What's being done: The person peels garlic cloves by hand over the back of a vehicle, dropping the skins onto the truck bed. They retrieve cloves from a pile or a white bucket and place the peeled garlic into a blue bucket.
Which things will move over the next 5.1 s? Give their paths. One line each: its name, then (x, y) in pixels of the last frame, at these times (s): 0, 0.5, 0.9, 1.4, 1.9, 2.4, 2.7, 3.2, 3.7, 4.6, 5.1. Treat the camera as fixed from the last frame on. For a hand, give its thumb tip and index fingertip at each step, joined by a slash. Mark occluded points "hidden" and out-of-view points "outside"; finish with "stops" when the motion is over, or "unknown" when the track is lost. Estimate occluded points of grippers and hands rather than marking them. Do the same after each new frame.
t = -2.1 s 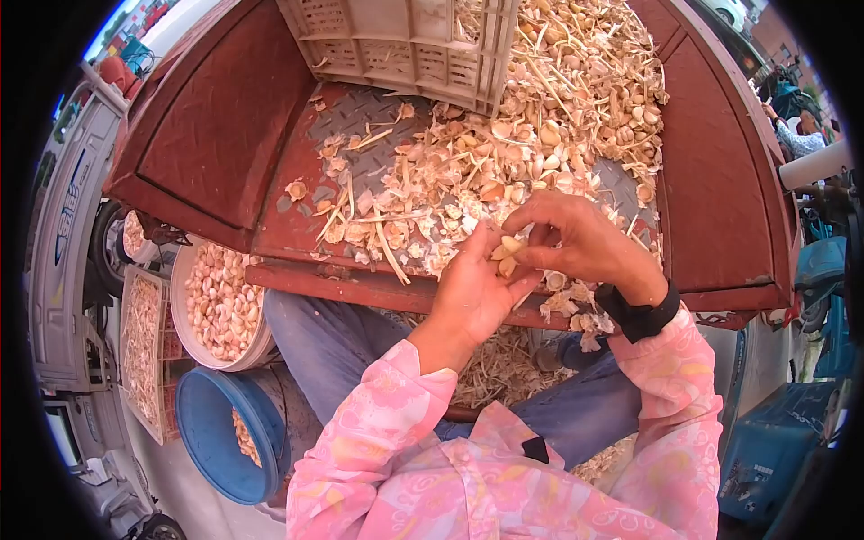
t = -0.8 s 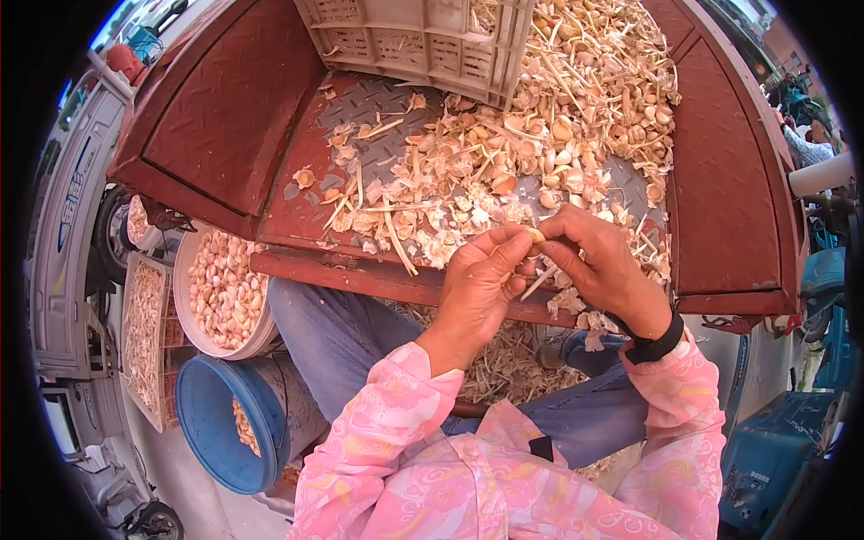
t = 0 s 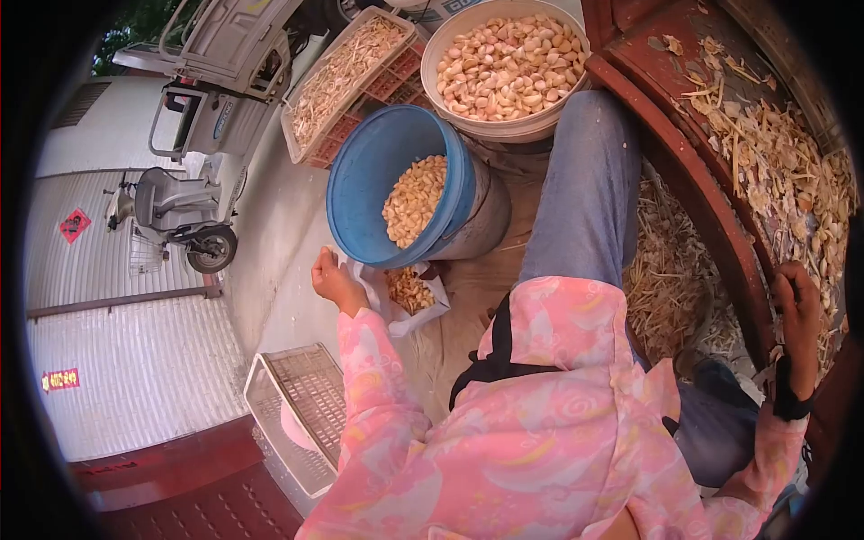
small garlic clove: hidden hidden hidden hidden (814, 225) (819, 243) (815, 259) (788, 243) hidden hidden (797, 249)
pale yellow garlic clove: hidden hidden hidden hidden hidden hidden hidden hidden (825, 226) (828, 259) (823, 266)
left hand: (327, 249)/(328, 248) (307, 200)/(302, 192) (802, 195)/(800, 186) (814, 233)/(815, 240) (804, 217)/(805, 219) (816, 243)/(816, 240) (815, 261)/(814, 260) (804, 224)/(808, 233) (821, 227)/(821, 231) (814, 246)/(814, 231) (814, 269)/(816, 250)
right hand: (779, 278)/(777, 279) (837, 243)/(840, 234) (820, 231)/(826, 222) (826, 235)/(830, 216) (819, 233)/(820, 228) (824, 266)/(830, 249) (821, 281)/(827, 274) (828, 207)/(829, 211) (827, 231)/(824, 229) (830, 267)/(826, 273) (826, 273)/(820, 278)

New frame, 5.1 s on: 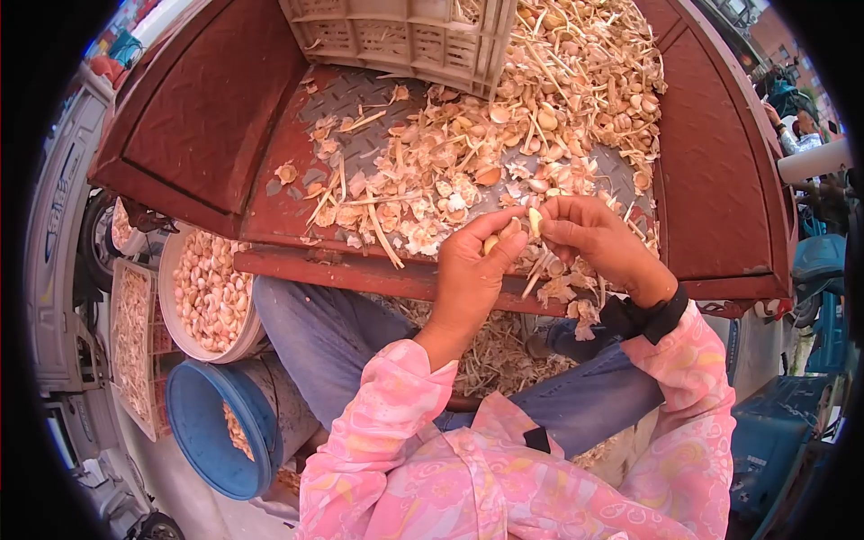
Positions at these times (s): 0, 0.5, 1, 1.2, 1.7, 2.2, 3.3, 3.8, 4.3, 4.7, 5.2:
small garlic clove: (491, 243) (492, 249) (495, 268) (501, 273) hidden hidden hidden hidden hidden hidden hidden
pale yellow garlic clove: (535, 221) (510, 219) (517, 246) (525, 253) (510, 257) (487, 249) hidden (484, 248) (493, 254) (353, 309) hidden
pale garlic clove: hidden hidden hidden hidden hidden hidden hidden hidden (509, 215) (359, 269) hidden
left hand: (523, 238)/(519, 212) (491, 220)/(501, 206) (504, 226)/(526, 230) (511, 237)/(530, 237) (499, 218)/(525, 212) (519, 232)/(519, 224) (490, 216)/(498, 210) (478, 206)/(503, 204) (493, 213)/(511, 209) (340, 268)/(371, 266) (222, 408)/(216, 404)
right hand: (542, 224)/(541, 232) (532, 226)/(528, 208) (536, 256)/(539, 238) (537, 256)/(547, 243) (520, 272)/(521, 243) (538, 252)/(543, 241) (539, 175)/(530, 146) (529, 164)/(524, 158) (518, 215)/(510, 205) (509, 193)/(500, 178) (504, 141)/(496, 132)

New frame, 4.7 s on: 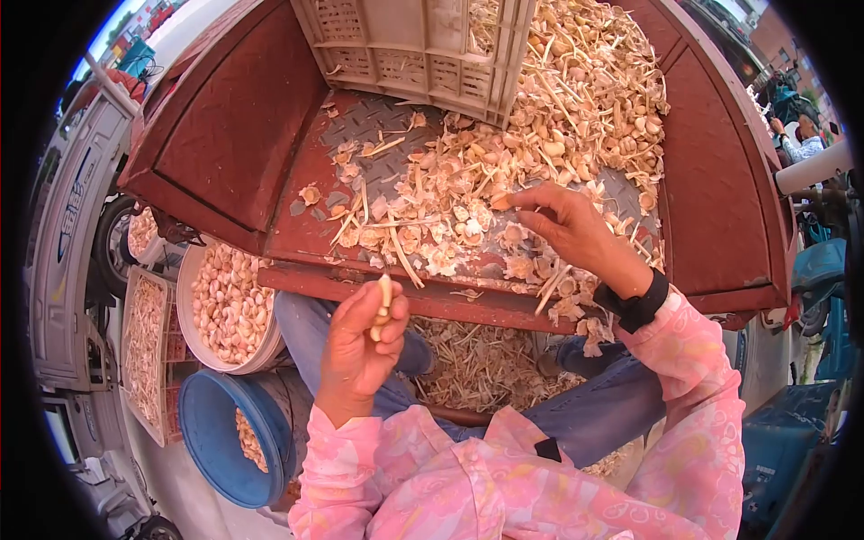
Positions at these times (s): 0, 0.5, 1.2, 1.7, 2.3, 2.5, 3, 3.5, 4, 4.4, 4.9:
yellowish garlic clove: hidden hidden (493, 156) (513, 262) hidden hidden hidden hidden hidden hidden hidden
tan garlic clove: hidden hidden hidden hidden (530, 198) (520, 194) (528, 192) (516, 229) (291, 353) hidden hidden
left hand: (367, 286)/(396, 285) (237, 417)/(230, 414) (453, 235)/(468, 221) (504, 226)/(525, 228) (505, 221)/(512, 211) (508, 227)/(516, 217) (498, 227)/(503, 219) (501, 212)/(511, 219) (261, 350)/(289, 333) (269, 519)/(274, 519) (222, 378)/(214, 368)
right hand: (522, 218)/(514, 204) (516, 168)/(509, 160) (496, 166)/(489, 150) (534, 203)/(535, 194) (560, 197)/(553, 187) (538, 200)/(539, 195) (534, 198)/(534, 182) (545, 209)/(539, 204) (553, 224)/(548, 219) (542, 236)/(538, 228) (557, 232)/(555, 217)

